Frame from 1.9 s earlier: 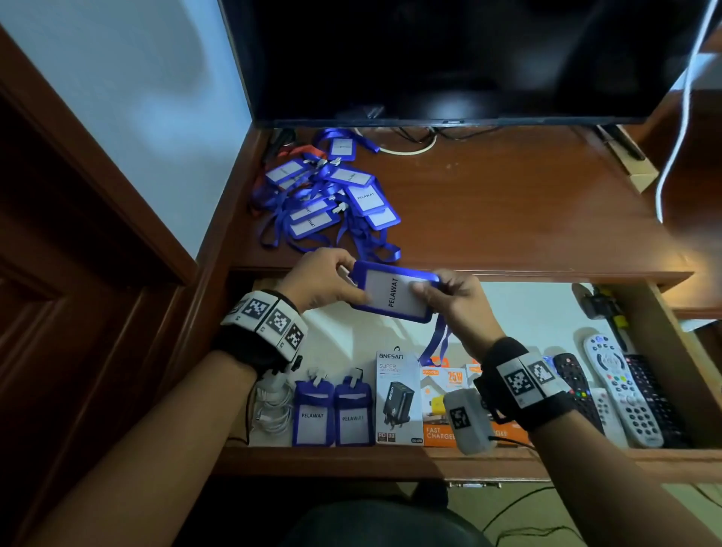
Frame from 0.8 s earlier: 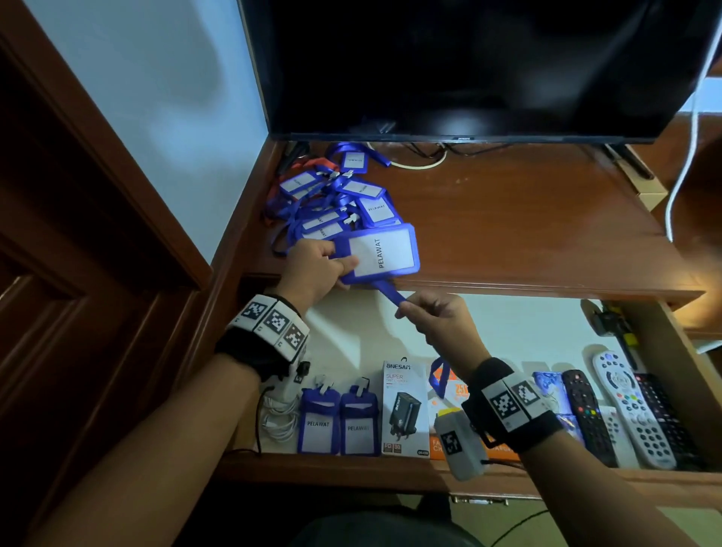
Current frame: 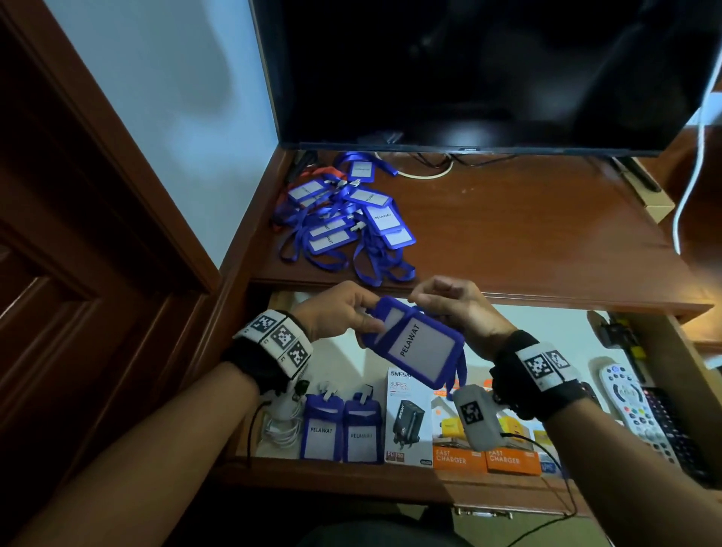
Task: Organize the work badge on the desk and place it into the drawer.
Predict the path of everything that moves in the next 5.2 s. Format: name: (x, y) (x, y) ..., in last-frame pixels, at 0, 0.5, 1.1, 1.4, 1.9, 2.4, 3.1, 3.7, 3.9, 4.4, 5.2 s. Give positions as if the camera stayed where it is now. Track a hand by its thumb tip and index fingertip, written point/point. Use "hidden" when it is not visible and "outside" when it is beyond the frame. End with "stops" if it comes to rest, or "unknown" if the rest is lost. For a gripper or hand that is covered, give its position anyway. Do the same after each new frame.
blue PELAWAT badge with lanyard: (415, 342) (417, 309) (379, 279) (394, 337) (413, 267) (396, 299) (358, 416) (362, 425) (366, 418) stops
blue PELAWAT badge with lanyard: (396, 236) (396, 236) (396, 236) (396, 236) (396, 236) (396, 236) (396, 236) (415, 253) (429, 260) (446, 267) (549, 157)
left hand: (381, 328)/(399, 314) (394, 306)/(399, 296) (365, 286)/(346, 291) (370, 317)/(357, 320) (379, 273)/(387, 261) (367, 307)/(373, 303) (358, 400)/(351, 388) (372, 384)/(378, 372) (386, 306)/(394, 299) (402, 279)/(398, 253) (416, 245)/(399, 211)
right hand: (409, 301)/(415, 299) (418, 292)/(412, 295) (375, 302)/(376, 314) (386, 291)/(403, 301) (397, 292)/(400, 291) (412, 304)/(404, 306) (389, 252)/(394, 229) (422, 302)/(423, 273) (443, 305)/(440, 287) (470, 301)/(463, 292) (567, 167)/(575, 161)

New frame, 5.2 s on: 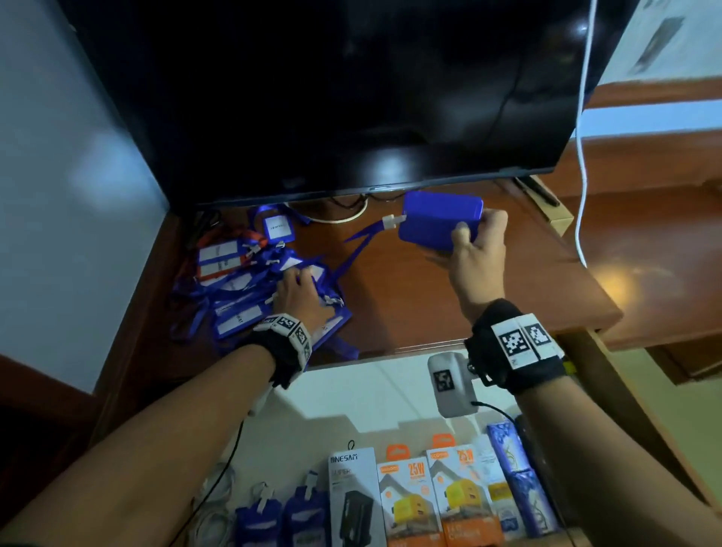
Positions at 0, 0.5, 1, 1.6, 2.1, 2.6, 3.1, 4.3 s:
blue PELAWAT badge with lanyard: (441, 220) (504, 213) (543, 212) (464, 365) (451, 425) (416, 413) (340, 461) (330, 509)
left hand: (335, 309)/(311, 274) (324, 199)/(304, 214) (404, 159)/(403, 154) (439, 334)/(445, 337) (456, 383)/(449, 380) (393, 415)/(377, 406) (313, 474)/(310, 453) (320, 506)/(320, 492)
right hand: (462, 227)/(468, 220) (532, 223)/(544, 212) (551, 241)/(576, 229) (507, 386)/(504, 371) (451, 388)/(430, 382) (436, 410)/(425, 400) (359, 449)/(401, 469) (343, 494)/(352, 502)

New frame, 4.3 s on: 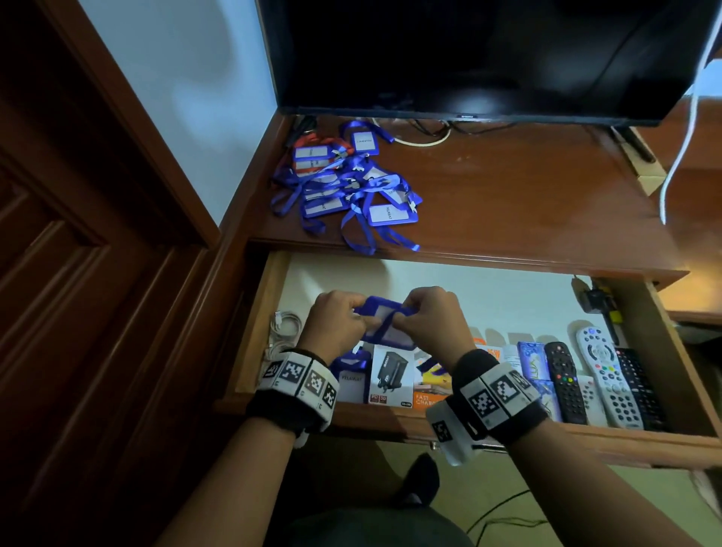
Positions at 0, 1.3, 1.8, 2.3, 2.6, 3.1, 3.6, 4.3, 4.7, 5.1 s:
blue PELAWAT badge with lanyard: (386, 321) (341, 273) (365, 339) (366, 305) (365, 286) (358, 297) (313, 348) (312, 361) (311, 349) (294, 359)
left hand: (379, 319)/(380, 312) (336, 282)/(333, 284) (359, 325)/(342, 337) (345, 298)/(356, 292) (346, 278)/(356, 272) (338, 288)/(349, 282) (312, 333)/(300, 342) (325, 352)/(322, 346) (318, 337)/(315, 332) (305, 343)/(306, 339)
right hand: (397, 316)/(403, 320) (356, 326)/(364, 350) (363, 316)/(375, 324) (374, 304)/(377, 311) (351, 303)/(361, 301) (358, 316)/(357, 313) (392, 299)/(387, 309) (381, 233)/(383, 210) (387, 234)/(387, 231) (385, 210)/(387, 206)

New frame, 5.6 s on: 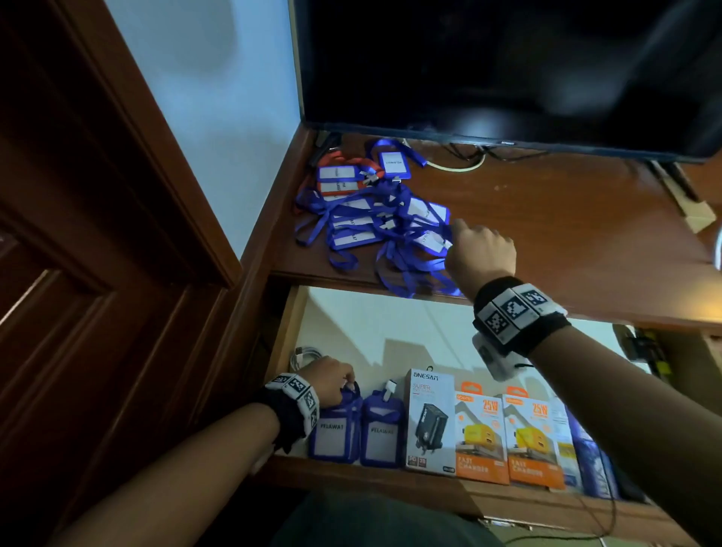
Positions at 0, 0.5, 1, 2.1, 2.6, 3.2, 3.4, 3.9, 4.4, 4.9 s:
blue PELAWAT badge with lanyard: (332, 429) (359, 443) stops
blue PELAWAT badge with lanyard: (438, 241) (455, 253) (609, 191) (714, 280) (541, 339) (538, 352) (527, 348) (507, 359) (516, 327) (509, 370)
left hand: (338, 388)/(352, 380) (417, 288)/(407, 223) (509, 232)/(477, 191) (587, 199)/(566, 231) (510, 312)/(516, 303) (512, 322)/(513, 294) (513, 321)/(511, 294) (497, 331)/(503, 305) (471, 302)/(462, 283) (457, 354)/(462, 339)
right hand: (465, 247)/(458, 233) (476, 258)/(470, 258) (595, 204)/(602, 193) (656, 292)/(677, 288) (579, 363)/(560, 319) (511, 341)/(515, 290) (495, 336)/(503, 292) (477, 343)/(474, 305) (500, 329)/(521, 354) (508, 353)/(519, 384)

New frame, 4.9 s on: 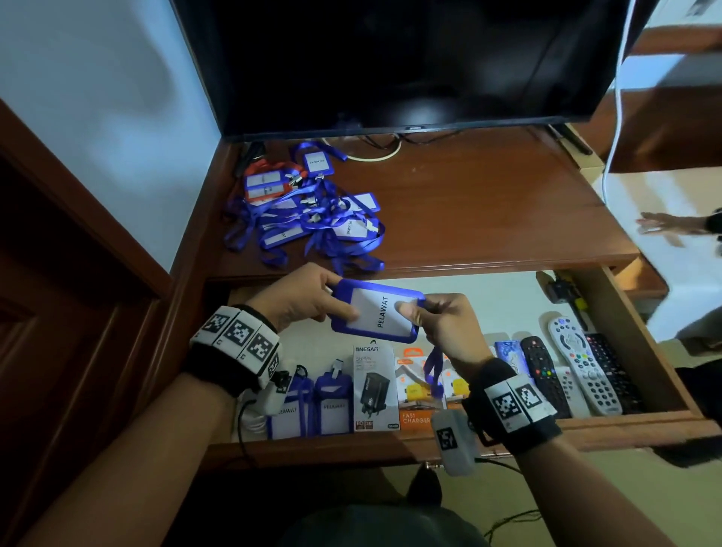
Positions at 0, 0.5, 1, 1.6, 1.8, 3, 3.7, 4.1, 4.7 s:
blue PELAWAT badge with lanyard: (378, 311) (378, 304) (356, 309) (354, 324) (363, 336) (331, 274) (327, 315) (344, 355) (326, 320)
left hand: (358, 313)/(362, 300) (354, 298)/(354, 291) (332, 309)/(337, 305) (343, 329)/(339, 330) (354, 331)/(342, 328) (307, 282)/(310, 271) (328, 316)/(321, 318) (330, 349)/(320, 350) (307, 324)/(309, 312)
right hand: (398, 304)/(415, 329) (393, 289)/(415, 325) (388, 315)/(398, 345) (354, 332)/(351, 352) (376, 305)/(359, 317) (352, 338)/(350, 335) (331, 322)/(334, 338) (344, 295)/(335, 311) (342, 332)/(327, 328)

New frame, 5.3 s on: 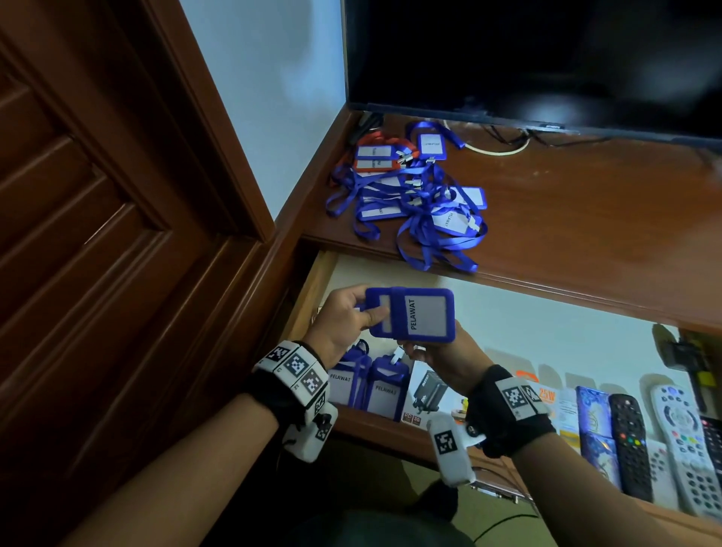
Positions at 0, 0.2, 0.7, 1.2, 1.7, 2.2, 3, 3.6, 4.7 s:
blue PELAWAT badge with lanyard: (411, 315) (406, 325) (386, 386) stops
blue PELAWAT badge with lanyard: (452, 221) (452, 221) (452, 221) (449, 218) (445, 210) (486, 161) (532, 241) (449, 216) (429, 250)
left hand: (386, 310)/(392, 296) (384, 317)/(388, 307) (386, 362)/(400, 369) (399, 376)/(411, 365) (415, 315)/(420, 305) (443, 208)/(426, 169) (525, 203)/(542, 207) (450, 178)/(460, 167) (449, 221)/(457, 217)
right hand: (406, 325)/(396, 318) (422, 335)/(408, 325) (473, 241)/(466, 241) (457, 226)/(453, 216) (464, 198)/(461, 206) (522, 123)/(513, 140) (587, 215)/(586, 204) (572, 238)/(561, 229) (529, 244)/(536, 258)

